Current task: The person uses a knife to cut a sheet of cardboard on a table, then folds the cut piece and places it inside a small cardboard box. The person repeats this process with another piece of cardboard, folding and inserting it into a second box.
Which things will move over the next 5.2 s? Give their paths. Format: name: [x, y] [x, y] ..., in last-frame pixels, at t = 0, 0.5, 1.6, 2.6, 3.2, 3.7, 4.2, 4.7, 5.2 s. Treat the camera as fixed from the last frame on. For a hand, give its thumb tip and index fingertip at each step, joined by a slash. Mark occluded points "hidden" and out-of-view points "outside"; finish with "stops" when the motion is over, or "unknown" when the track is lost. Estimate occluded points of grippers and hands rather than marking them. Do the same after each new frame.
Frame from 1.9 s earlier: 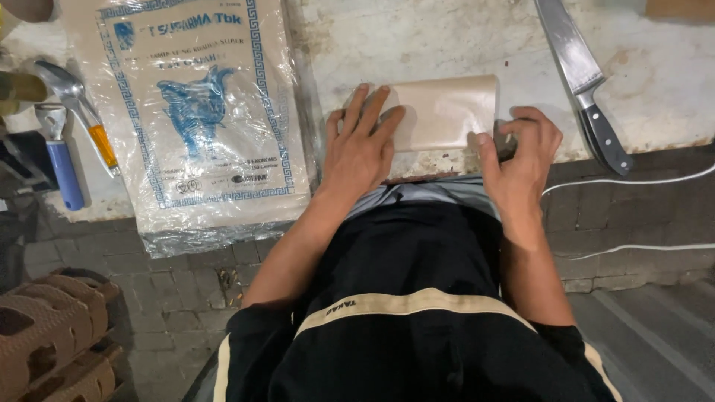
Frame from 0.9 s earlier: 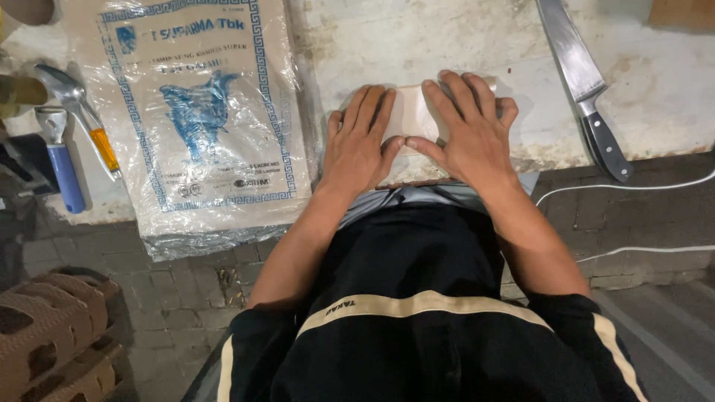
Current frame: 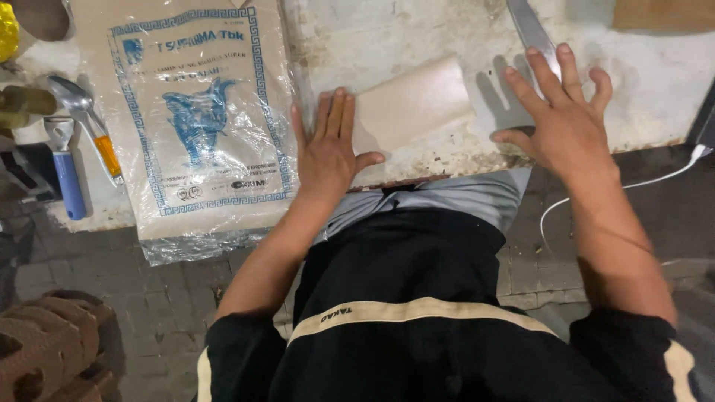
large kitchen knife with black handle: [542, 56] [563, 91] [524, 214] [502, 179] [509, 172] [510, 207] [540, 171] [546, 214] [534, 220]
brown paper sheet: [402, 107] [411, 112] [431, 68] [444, 85] [447, 84] [455, 130] [456, 130] [453, 128] [452, 137]
left hand: [387, 156]/[351, 96] [369, 181]/[389, 148] [441, 121]/[435, 126] [474, 139]/[483, 85] [475, 146]/[482, 85] [482, 143]/[478, 76] [473, 144]/[467, 76] [468, 135]/[465, 79] [461, 129]/[468, 86]
right hand: [498, 137]/[511, 70] [557, 130]/[567, 99] [521, 248]/[519, 235] [479, 215]/[482, 188] [479, 213]/[484, 184] [483, 243]/[490, 216] [500, 214]/[509, 187] [517, 250]/[522, 230] [506, 253]/[507, 234]

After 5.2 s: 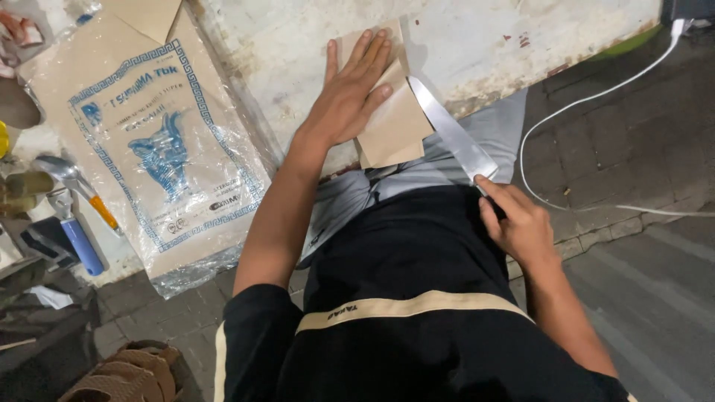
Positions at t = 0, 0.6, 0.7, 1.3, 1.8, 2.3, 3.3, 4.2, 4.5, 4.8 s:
large kitchen knife with black handle: [469, 154] [427, 112] [425, 107] [470, 98] [466, 72] [459, 100] [416, 140] [396, 144] [404, 136] [412, 135]
brown paper sheet: [389, 98] [382, 98] [383, 99] [378, 91] [358, 87] [318, 45] [346, 86] [332, 91] [336, 86] [339, 86]
left hand: [391, 87]/[389, 43] [404, 103]/[386, 42] [404, 104]/[386, 43] [369, 73]/[352, 18] [291, 58]/[305, 51] [254, 80]/[258, 87] [287, 95]/[314, 100] [388, 133]/[389, 91] stops
right hand: [485, 201]/[479, 180] [430, 165]/[428, 133] [431, 160]/[429, 128] [467, 162]/[478, 133] [473, 140]/[483, 111] [475, 161]/[480, 134] [455, 177]/[438, 157] [414, 188]/[401, 155] [424, 180]/[409, 153] [430, 178]/[414, 153]

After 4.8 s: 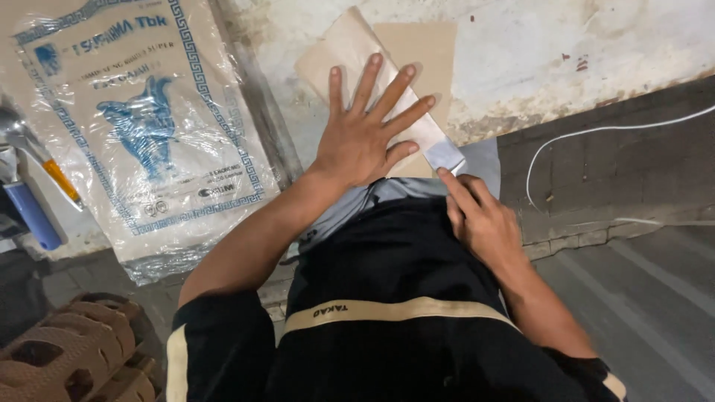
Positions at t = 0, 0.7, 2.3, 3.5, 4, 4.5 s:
large kitchen knife with black handle: [445, 155] [444, 159] [483, 82] [544, 14] stops
brown paper sheet: [372, 87] [378, 101] [389, 114] [326, 67] [243, 5] [308, 36]
left hand: [423, 149]/[432, 99] [417, 149]/[419, 84] [406, 126]/[386, 55] [276, 25]/[277, 20] [157, 11]/outside [257, 81]/[176, 17]
right hand: [452, 201]/[442, 174] [453, 202]/[444, 175] [488, 160]/[484, 127] outside unknown

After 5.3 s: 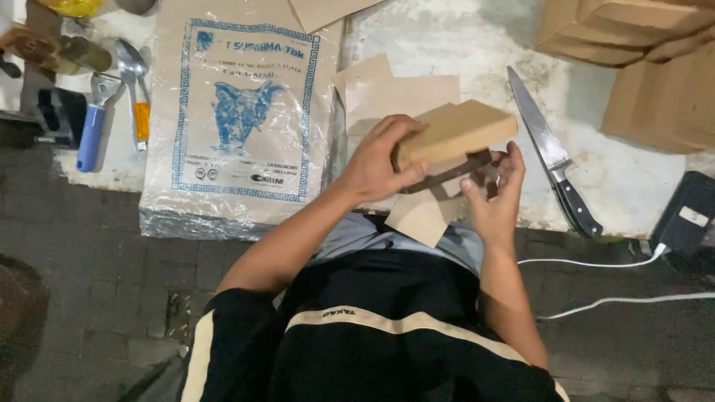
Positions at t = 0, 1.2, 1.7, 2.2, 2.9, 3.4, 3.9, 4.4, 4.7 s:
brown paper sheet: [402, 98] [408, 109] [398, 110] [398, 118] [430, 133] [447, 133] [458, 130] [456, 128] [480, 121]
small brown lidded cardboard box: [452, 145] [432, 39] stops
left hand: [428, 173]/[424, 128] [386, 141]/[373, 73] [369, 133]/[356, 80] [342, 103]/[354, 100] [383, 107]/[382, 110] [362, 115]/[376, 84] [375, 95]/[378, 100] [393, 125]/[386, 117] [365, 110]/[366, 124]
right hand: [461, 180]/[513, 146] [455, 132]/[467, 119] [440, 120]/[448, 106] [456, 122]/[460, 101] [477, 126]/[486, 119] [488, 130]/[492, 130] [495, 133]/[502, 133] [498, 131]/[506, 128] [519, 130]/[527, 135]

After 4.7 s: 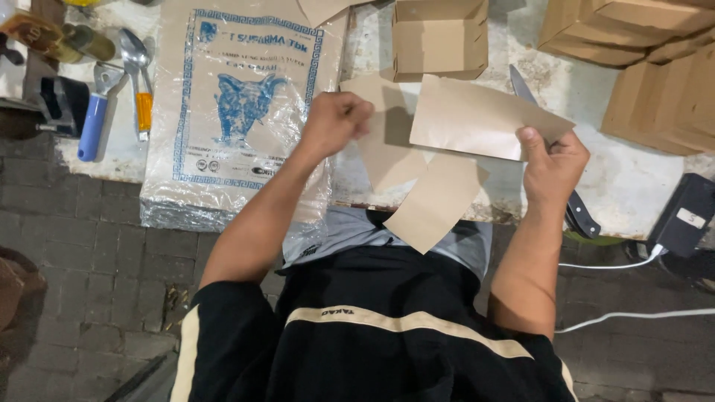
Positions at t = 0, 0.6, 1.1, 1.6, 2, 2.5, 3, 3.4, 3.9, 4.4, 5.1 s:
brown paper sheet: [486, 119] [458, 32] [443, 24] [443, 39] [443, 49] [444, 47] [442, 51] [442, 51] [442, 51] [442, 51] hidden
small brown lidded cardboard box: [440, 37] [440, 37] [440, 37] [440, 37] [440, 37] [440, 37] [440, 37] [444, 28] [447, 24] [452, 33] [439, 50]
left hand: [372, 106]/[372, 119] [396, 35]/[383, 16] [402, 23]/outside [408, 51]/[404, 32] [398, 63]/[398, 44] [391, 68]/[407, 52] [377, 92]/[370, 79] outside outside [401, 5]/outside [400, 103]/[415, 67]
right hand: [525, 128]/[532, 134] [497, 34]/[532, 17] [486, 27]/[491, 7] [497, 40]/[485, 17] [485, 51]/[477, 23] [469, 57]/[474, 18] [474, 159]/[489, 135] [466, 107]/[522, 71] [470, 80]/[520, 49] [471, 85]/[517, 52] [481, 108]/[496, 65]

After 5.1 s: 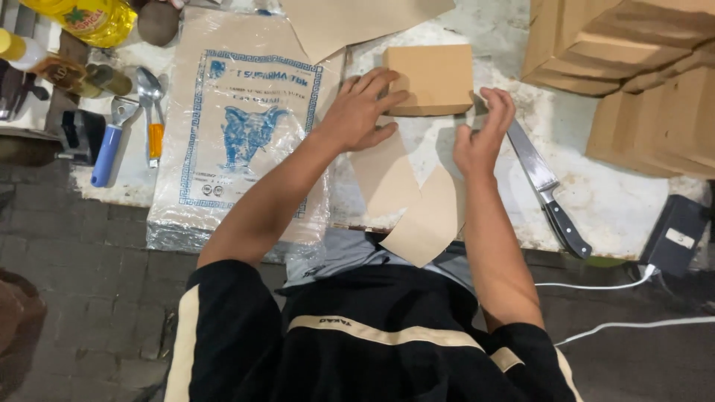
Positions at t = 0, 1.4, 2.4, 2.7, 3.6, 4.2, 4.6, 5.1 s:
flat brown paper piece: [383, 168] [383, 168] [386, 164] [383, 168] [379, 144] stops
small brown lidded cardboard box: [428, 79] outside hidden hidden hidden hidden hidden hidden
small brown lidded cardboard box: hidden hidden outside outside [493, 160] [484, 166] [445, 167] [451, 160]
left hand: [394, 127]/[407, 95] outside [375, 193]/[380, 158] [385, 199]/[393, 161] [468, 234]/[442, 134] [446, 206]/[438, 141] [386, 137]/[409, 140] [409, 79]/[410, 93]
right hand: [470, 131]/[481, 91] [460, 107]/[458, 97] outside outside [440, 207]/[486, 195] [495, 216]/[548, 180] [474, 211]/[500, 174] [468, 212]/[491, 195]

